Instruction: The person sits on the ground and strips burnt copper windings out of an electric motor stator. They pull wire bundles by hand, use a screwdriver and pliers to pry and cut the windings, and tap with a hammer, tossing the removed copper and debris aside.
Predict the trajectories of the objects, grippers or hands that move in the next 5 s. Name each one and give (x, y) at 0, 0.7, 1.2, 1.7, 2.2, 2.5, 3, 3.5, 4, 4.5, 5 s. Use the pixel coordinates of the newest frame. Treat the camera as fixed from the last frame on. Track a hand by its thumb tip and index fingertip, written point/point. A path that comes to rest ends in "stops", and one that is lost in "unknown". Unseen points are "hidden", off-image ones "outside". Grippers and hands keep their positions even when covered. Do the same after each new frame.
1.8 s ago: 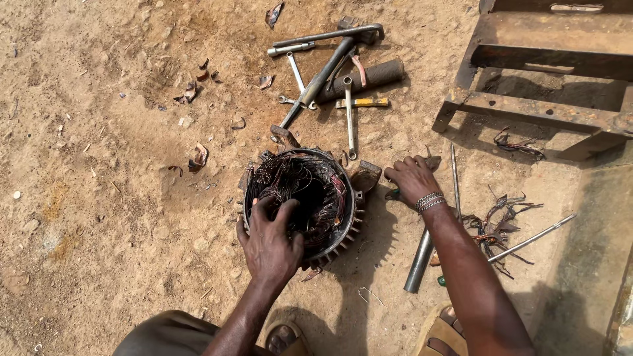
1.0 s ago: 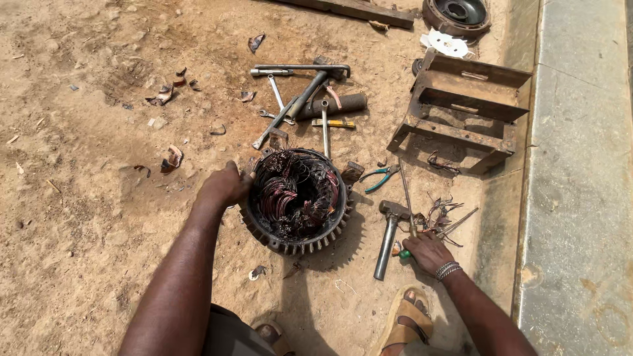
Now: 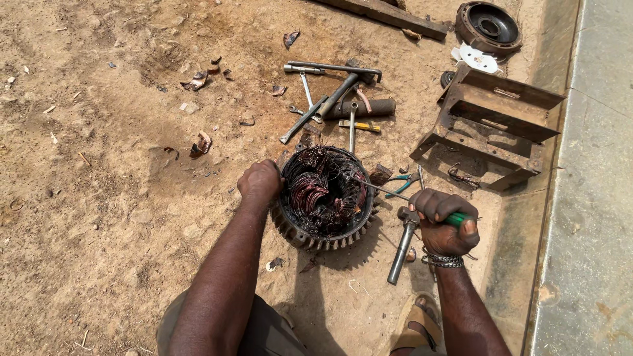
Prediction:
green-handled screwdriver: (415, 202) (348, 242) (414, 230) (460, 227) (464, 223) (443, 221) (439, 219) (416, 237) (436, 232) stops
left hand: (284, 179)/(260, 170) (277, 179)/(255, 173) (334, 152)/(341, 144) (353, 176)/(343, 181) (352, 186)/(345, 181) (343, 181)/(339, 177) (303, 154)/(295, 142) (268, 169)/(261, 174) stops
right hand: (471, 223)/(441, 222) (317, 299)/(335, 294) (463, 242)/(442, 253) (530, 263)/(491, 264) (531, 244)/(490, 251) (524, 229)/(483, 244) (525, 209)/(492, 229) (476, 252)/(463, 260) (516, 239)/(497, 251) (507, 232)/(489, 245) (499, 230)/(480, 245)

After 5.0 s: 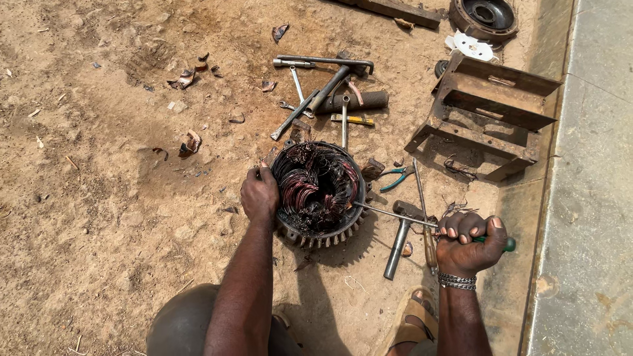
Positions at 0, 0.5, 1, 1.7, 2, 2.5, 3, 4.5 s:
green-handled screwdriver: (435, 225) (420, 233) (390, 227) (321, 235) (413, 201) (417, 189) (414, 199) (391, 235)
right hand: (498, 221)/(479, 236) (473, 243)/(457, 251) (426, 246)/(413, 244) (305, 223)/(321, 231) (452, 207)/(439, 217) (472, 176)/(450, 192) (470, 184)/(448, 197) (328, 185)/(334, 188)

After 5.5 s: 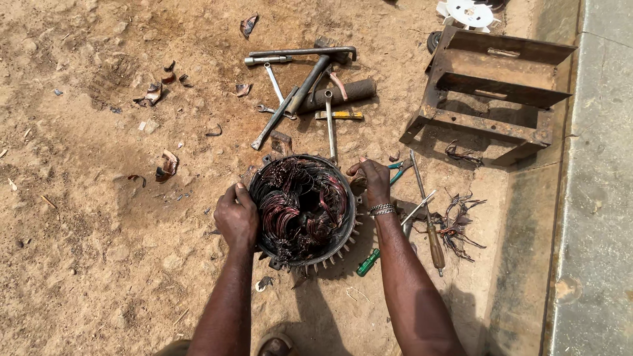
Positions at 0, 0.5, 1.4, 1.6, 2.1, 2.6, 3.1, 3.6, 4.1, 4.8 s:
electric motor stator with burnt copper windings: (302, 212) (293, 221) (307, 206) (301, 215) stops
teal-handled cutting pliers: (399, 170) (399, 170) (412, 149) (393, 151) (357, 171) (355, 182) (357, 175) (349, 184) (339, 195) (326, 180)
left hand: (239, 185)/(239, 187) (236, 182)/(236, 189) (246, 162)/(228, 156) (318, 136)/(310, 107) (324, 140)/(314, 134) (315, 148)/(307, 134) (372, 183)/(309, 135) (355, 180)/(318, 145) (355, 186)/(327, 150) (348, 179)/(310, 141)
right hand: (364, 157)/(353, 167) (371, 167)/(353, 177) (410, 149)/(415, 137) (390, 160)/(399, 132) (364, 175)/(366, 167) (360, 183)/(362, 178) (334, 182)/(329, 141) (329, 171)/(315, 151) (318, 180)/(309, 171) (314, 170)/(316, 154)

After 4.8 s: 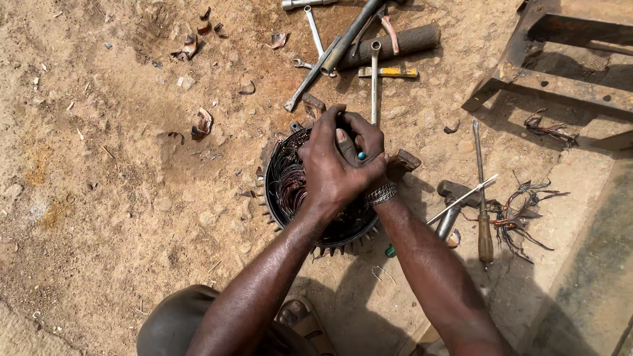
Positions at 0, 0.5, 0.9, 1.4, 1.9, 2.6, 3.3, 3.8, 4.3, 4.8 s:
electric motor stator with burnt copper windings: (322, 190) (322, 190) (322, 182) (315, 179) (322, 185) (317, 179) (323, 185) (326, 190) (326, 190) (318, 180)
teal-handled cutting pliers: (356, 154) (372, 143) (466, 152) (455, 166) (404, 156) (425, 139) (394, 161) (381, 157) (384, 171) (485, 134)
left hand: (381, 157)/(341, 106) (375, 159)/(332, 98) (353, 171)/(347, 173) (328, 164)/(323, 165) (343, 232)/(346, 230) (339, 161)/(329, 141) (349, 220)/(356, 216) (358, 114)/(362, 90) (365, 122)/(354, 113) (334, 158)/(325, 158)
right hand: (344, 141)/(349, 119) (347, 118)/(351, 122) (479, 101)/(481, 112) (454, 105)/(454, 114) (409, 110)/(384, 98) (423, 113)/(431, 101) (386, 144)/(385, 108) (369, 156)/(360, 110) (362, 141)/(341, 127) (512, 87)/(494, 102)

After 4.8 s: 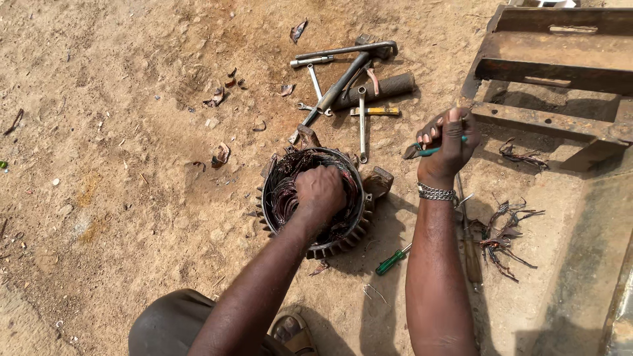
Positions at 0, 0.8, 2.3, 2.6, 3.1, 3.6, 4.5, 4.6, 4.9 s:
electric motor stator with burnt copper windings: (315, 202) (315, 201) (319, 203) (321, 199) (329, 198) (329, 205) (328, 208) (329, 203) (327, 197)
green-handled screwdriver: (412, 245) (412, 245) (423, 233) (439, 194) (445, 191) (429, 167) (413, 140) (411, 137) (415, 151)
teal-handled cutting pliers: (431, 147) (398, 151) (420, 172) stops
large pliers with one pink handle: (367, 77) (367, 77) (367, 77) (367, 77) (367, 77) (367, 77) (390, 58) (418, 103) (380, 156)
left hand: (330, 184)/(322, 184) (329, 229)/(336, 227) (318, 167)/(320, 153) (286, 169)/(270, 158) (282, 164)/(280, 167) (278, 178)/(278, 182) (277, 182)/(275, 184) (280, 174)/(278, 176) (281, 166)/(281, 170)
right hand: (455, 113)/(447, 127) (385, 142)/(389, 139) (410, 250)/(398, 238) (556, 197)/(505, 183) (548, 173)/(515, 172) (410, 186)/(424, 194) (423, 94)/(415, 100) (413, 137)/(413, 126) (395, 191)/(395, 165)

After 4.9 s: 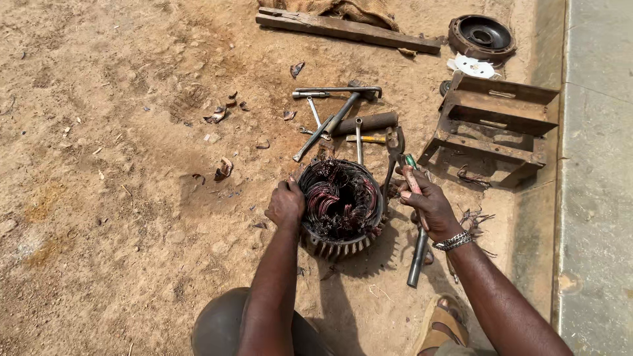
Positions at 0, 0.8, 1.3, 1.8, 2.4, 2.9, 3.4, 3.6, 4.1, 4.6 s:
green-handled screwdriver: (413, 168) (427, 189) (427, 189) (427, 189) (427, 189) (427, 189) (426, 186) (456, 160) (433, 231) (442, 226)
large pliers with one pink handle: (400, 166) (379, 205) (385, 196) (383, 194) (416, 229) (380, 248) stops
left hand: (293, 180)/(286, 185) (211, 123)/(206, 115) (240, 124)/(239, 118) (254, 138)/(249, 130) (291, 153)/(282, 142) (285, 193)/(277, 201) (286, 197)/(278, 206) (289, 190)/(279, 199) (293, 183)/(284, 188) (296, 185)/(286, 190)
right hand: (404, 196)/(400, 178) (404, 232)/(395, 207) (398, 212)/(402, 192) (411, 212)/(402, 204) (413, 247)/(412, 237) (417, 203)/(418, 186) (427, 195)/(428, 190) (448, 167)/(444, 167) (444, 243)/(428, 223) (454, 228)/(429, 223)

